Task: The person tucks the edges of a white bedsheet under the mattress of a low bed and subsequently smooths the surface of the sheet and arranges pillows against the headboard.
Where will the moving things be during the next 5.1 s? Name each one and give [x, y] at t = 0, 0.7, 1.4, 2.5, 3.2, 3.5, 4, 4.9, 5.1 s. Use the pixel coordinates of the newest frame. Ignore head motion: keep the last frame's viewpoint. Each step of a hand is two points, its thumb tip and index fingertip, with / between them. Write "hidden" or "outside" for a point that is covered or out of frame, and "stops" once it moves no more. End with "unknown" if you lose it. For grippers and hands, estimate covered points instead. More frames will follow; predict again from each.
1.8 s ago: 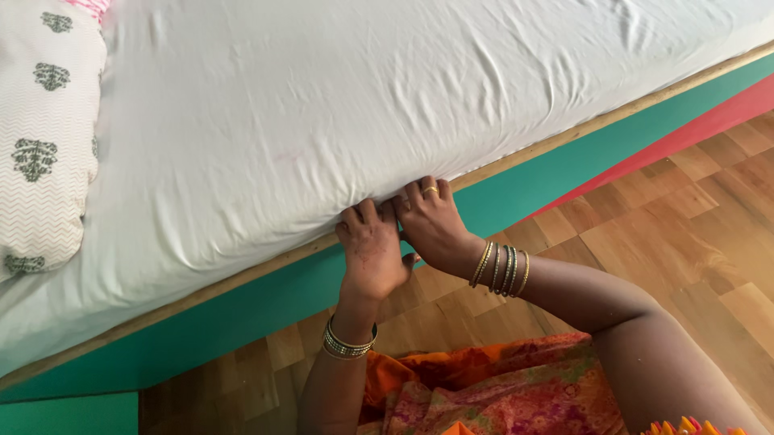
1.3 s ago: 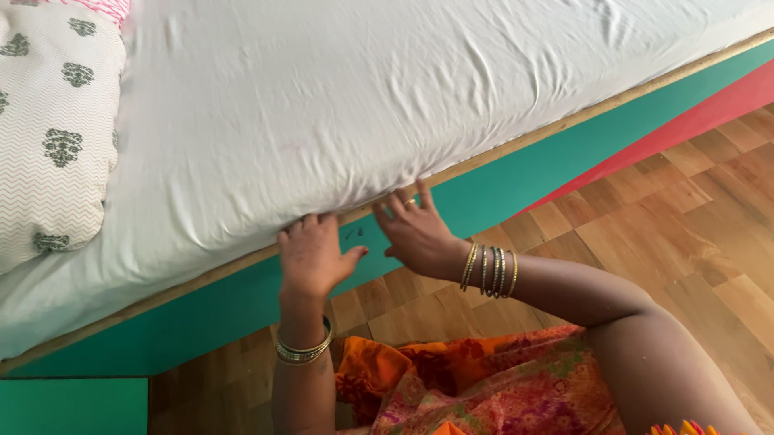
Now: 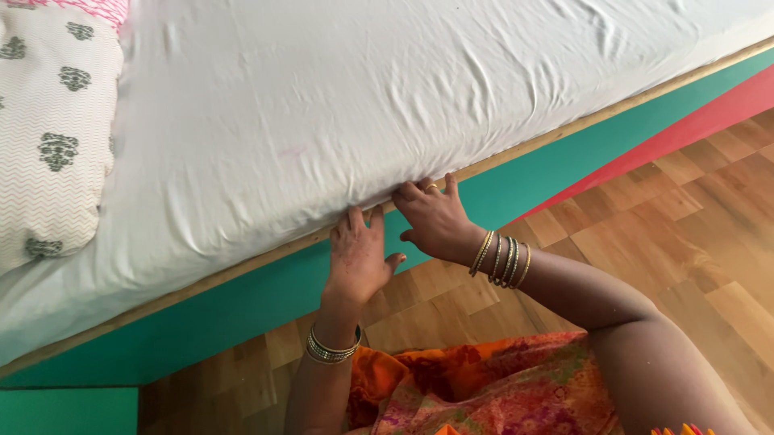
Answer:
white bedsheet: [379, 99] [383, 102] [390, 98] [364, 107] [355, 114] [360, 103] [381, 90] [356, 118] [356, 115]
left hand: [403, 258]/[376, 204] [409, 247]/[391, 197] [445, 236]/[439, 194] [458, 233]/[457, 178] [460, 204]/[448, 185] [473, 189]/[450, 171] [461, 174]/[444, 152] [468, 200]/[454, 184] [468, 198]/[451, 181]
right hand: [406, 241]/[398, 195] [411, 231]/[404, 193] [446, 210]/[448, 182] [472, 208]/[490, 170] [478, 185]/[476, 177] [480, 187]/[471, 164] [475, 177]/[471, 154] [469, 210]/[472, 174] [477, 203]/[472, 171]

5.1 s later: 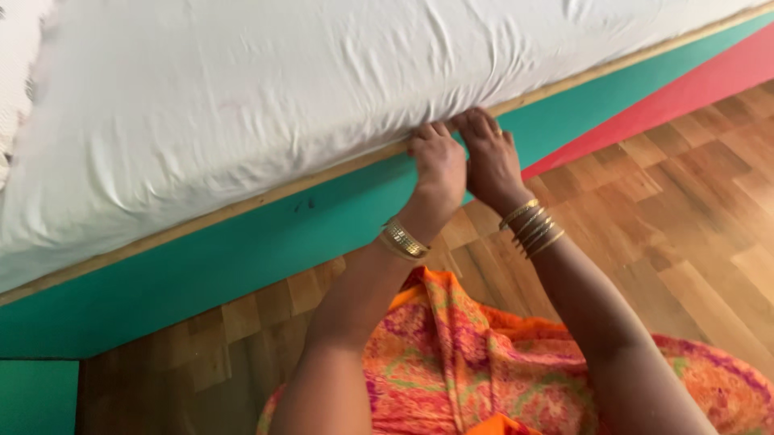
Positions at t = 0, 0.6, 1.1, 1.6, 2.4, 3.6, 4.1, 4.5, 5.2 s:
white bedsheet: [336, 60] [346, 70] [335, 75] [313, 82] [323, 72] [335, 81] [337, 58] [335, 62] [326, 73]
left hand: [451, 157]/[435, 139] [443, 186]/[441, 140] [422, 160]/[420, 147] [453, 166]/[458, 128] [462, 169]/[452, 129] [449, 152]/[442, 145] [419, 107]/[410, 86] [399, 91]/[361, 56] [395, 30]/[366, 4]
right hand: [459, 158]/[455, 123] [481, 145]/[467, 127] [464, 155]/[447, 133] [486, 148]/[474, 120] [480, 163]/[475, 125] [464, 166]/[449, 135] [468, 175]/[454, 133] [464, 173]/[458, 131] [456, 180]/[451, 138]

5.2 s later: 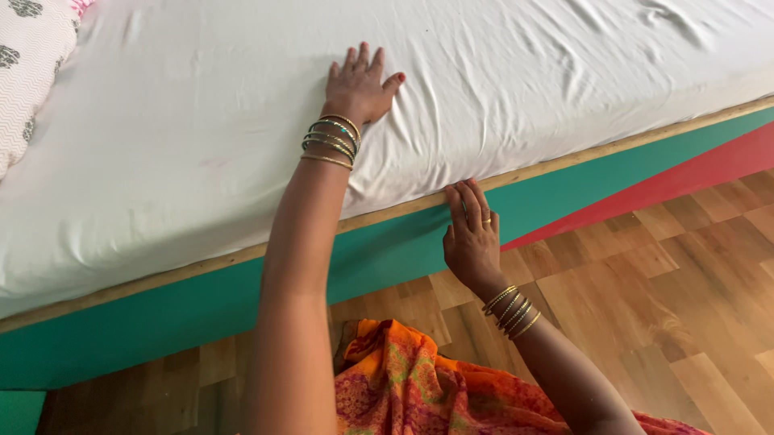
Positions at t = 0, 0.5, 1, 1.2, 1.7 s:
left hand: [403, 73]/[378, 45] [465, 155]/[470, 102] [464, 71]/[450, 33] [479, 76]/[469, 46] [498, 168]/[537, 109]
right hand: [455, 228]/[450, 187] [449, 227]/[451, 186] [449, 228]/[447, 188] [449, 226]/[447, 187] [499, 204]/[484, 196]

